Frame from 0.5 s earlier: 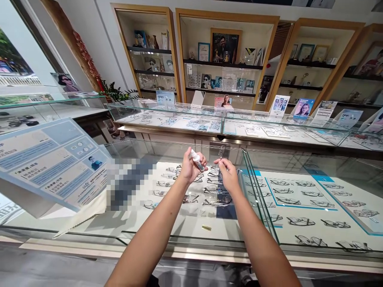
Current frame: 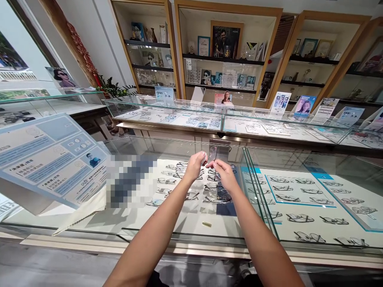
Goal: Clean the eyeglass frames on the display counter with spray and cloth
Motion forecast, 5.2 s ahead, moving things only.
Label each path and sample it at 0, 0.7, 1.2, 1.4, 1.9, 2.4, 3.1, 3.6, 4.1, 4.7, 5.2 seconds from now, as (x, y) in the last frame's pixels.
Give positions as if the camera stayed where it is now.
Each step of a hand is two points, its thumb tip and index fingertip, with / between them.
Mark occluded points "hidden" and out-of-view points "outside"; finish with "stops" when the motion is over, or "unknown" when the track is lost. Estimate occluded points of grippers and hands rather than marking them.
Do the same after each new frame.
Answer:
small white spray bottle: (203, 160) (209, 164) (173, 147) (151, 154) (144, 161) stops
cream cleaning cloth: (87, 209) (87, 209) (87, 209) (87, 209) (87, 209) (87, 209) (89, 210) (165, 159) (182, 157) (197, 156) (208, 164)
thin dark-rimmed eyeglasses: (213, 158) (223, 155) (225, 155) (224, 156) (224, 157) (225, 158) (224, 159) (225, 158) (227, 154) (220, 156) (230, 153)
left hand: (204, 152)/(206, 163) (215, 161)/(210, 169) (179, 152)/(177, 147) (157, 159)/(154, 151) (149, 164)/(145, 160) (137, 173)/(132, 169) (107, 196)/(101, 198) (158, 147)/(165, 146) unknown
right hand: (213, 163)/(207, 168) (224, 156)/(218, 159) (226, 156)/(220, 158) (225, 157)/(219, 159) (225, 157)/(219, 159) (226, 158)/(221, 160) (226, 159)/(220, 161) (225, 157)/(220, 159) (226, 156)/(220, 159) (222, 159)/(218, 163) (232, 155)/(227, 158)

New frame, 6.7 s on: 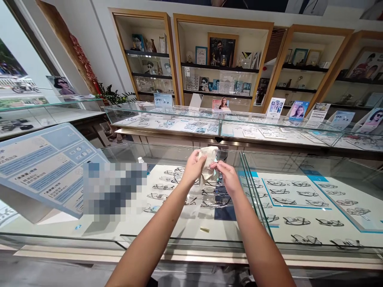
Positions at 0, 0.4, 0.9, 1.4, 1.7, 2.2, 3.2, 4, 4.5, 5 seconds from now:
cream cleaning cloth: (208, 162) (209, 167) (211, 162) (211, 165) (210, 168) (206, 167) (206, 174) (208, 174) (206, 173) (204, 175)
thin dark-rimmed eyeglasses: (216, 162) (215, 162) (214, 163) (213, 163) (212, 164) (209, 167) (211, 167) (212, 166) (209, 166) (208, 166)
left hand: (209, 156)/(205, 154) (209, 157)/(205, 159) (211, 159)/(206, 161) (212, 160)/(206, 157) (212, 162)/(214, 162) (211, 160)/(209, 163) (208, 157)/(209, 163) (211, 161)/(215, 160) (207, 156)/(210, 163) (206, 155)/(207, 164)
right hand: (217, 164)/(211, 168) (216, 164)/(210, 168) (214, 166)/(209, 170) (211, 168)/(207, 175) (211, 168)/(206, 175) (208, 171)/(205, 178) (210, 169)/(209, 173) (212, 168)/(211, 171) (209, 170)/(208, 174) (207, 172)/(207, 176)

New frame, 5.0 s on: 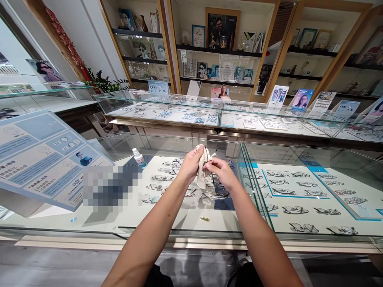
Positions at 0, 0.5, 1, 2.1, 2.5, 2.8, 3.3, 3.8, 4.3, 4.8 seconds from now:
cream cleaning cloth: (203, 167) (212, 169) (216, 168) (217, 169) (215, 171) stops
thin dark-rimmed eyeglasses: (207, 158) (223, 149) (225, 149) (226, 149) (222, 150) stops
left hand: (205, 146)/(206, 156) (212, 151)/(218, 153) (212, 152)/(218, 152) (222, 160)/(225, 160) (225, 163)/(225, 159) (223, 160)/(225, 159) (223, 160)/(224, 157) (220, 156)/(222, 157) (223, 164)/(225, 159) (219, 158)/(224, 159)
right hand: (206, 164)/(206, 168) (225, 152)/(222, 153) (226, 151)/(223, 152) (225, 151)/(223, 153) (222, 152)/(220, 155) (220, 153)/(217, 156) (220, 154)/(217, 156) (220, 154)/(219, 157) stops

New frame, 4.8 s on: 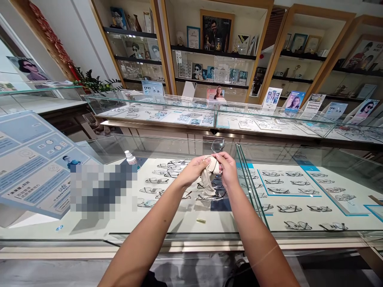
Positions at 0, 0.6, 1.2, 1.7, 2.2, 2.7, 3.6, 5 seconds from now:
cream cleaning cloth: (209, 175) (209, 174) (198, 167) (118, 181) (108, 201) (116, 195) stops
thin dark-rimmed eyeglasses: (217, 152) (217, 152) (224, 150) (222, 153) (217, 163) (210, 155) (210, 154) (214, 111)
left hand: (214, 160)/(219, 160) (214, 158)/(219, 157) (193, 145)/(199, 153) (124, 148)/(126, 158) (129, 169)/(123, 161) (206, 166)/(203, 141) (208, 160)/(198, 145) (207, 120)/(187, 97)
right hand: (217, 154)/(216, 157) (217, 154)/(215, 156) (226, 151)/(224, 153) (225, 153)/(224, 156) (220, 155)/(219, 159) (216, 158)/(215, 163) (221, 152)/(220, 152) (226, 123)/(238, 100)

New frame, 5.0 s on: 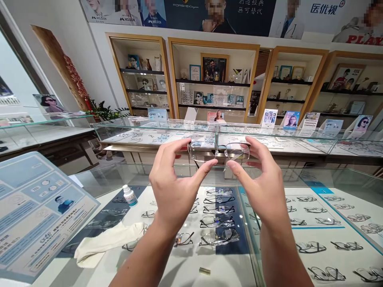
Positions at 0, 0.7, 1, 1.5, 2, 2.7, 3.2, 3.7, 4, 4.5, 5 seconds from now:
thin dark-rimmed eyeglasses: (220, 151) (220, 149) (222, 148) (223, 148) (225, 148) (223, 149) (224, 149) (223, 149) (223, 149) (225, 159) (227, 165)
left hand: (213, 160)/(193, 141) (214, 157)/(193, 139) (214, 157)/(194, 137) (217, 158)/(196, 138) (218, 157)/(199, 137) (218, 160)/(198, 142) (219, 158)/(199, 140) (217, 156)/(198, 138) (215, 155)/(199, 137) (220, 167)/(215, 144) (217, 173)/(216, 149)
right hand: (233, 162)/(243, 138) (233, 160)/(245, 142) (234, 159)/(248, 140) (235, 158)/(248, 139) (236, 158)/(251, 140) (233, 160)/(244, 142) (236, 159)/(250, 140) (235, 160)/(248, 141) (241, 156)/(248, 147) (237, 159)/(236, 158) (232, 166)/(231, 159)

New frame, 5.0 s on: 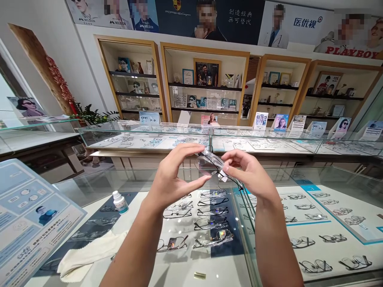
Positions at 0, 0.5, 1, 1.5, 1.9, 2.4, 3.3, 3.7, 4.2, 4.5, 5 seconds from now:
thin dark-rimmed eyeglasses: (218, 166) (214, 164) (215, 164) (216, 163) (215, 163) (216, 163) (205, 160) (186, 191) (172, 217) (176, 219) (177, 222)
left hand: (209, 174)/(207, 151) (207, 170)/(201, 147) (209, 170)/(204, 148) (209, 170)/(202, 146) (208, 169)/(202, 145) (211, 172)/(205, 147) (207, 164)/(205, 168) (185, 191)/(183, 194) (169, 222)/(170, 222) (171, 226)/(173, 227) (172, 226)/(174, 226)
right hand: (222, 166)/(222, 160) (225, 165)/(223, 163) (221, 168)/(220, 166) (221, 166)/(227, 166) (221, 165)/(225, 162) (222, 167)/(220, 171) (207, 167)/(204, 170) (195, 198)/(194, 197) (234, 186)/(231, 197) (235, 184)/(238, 199) (232, 186)/(235, 199)

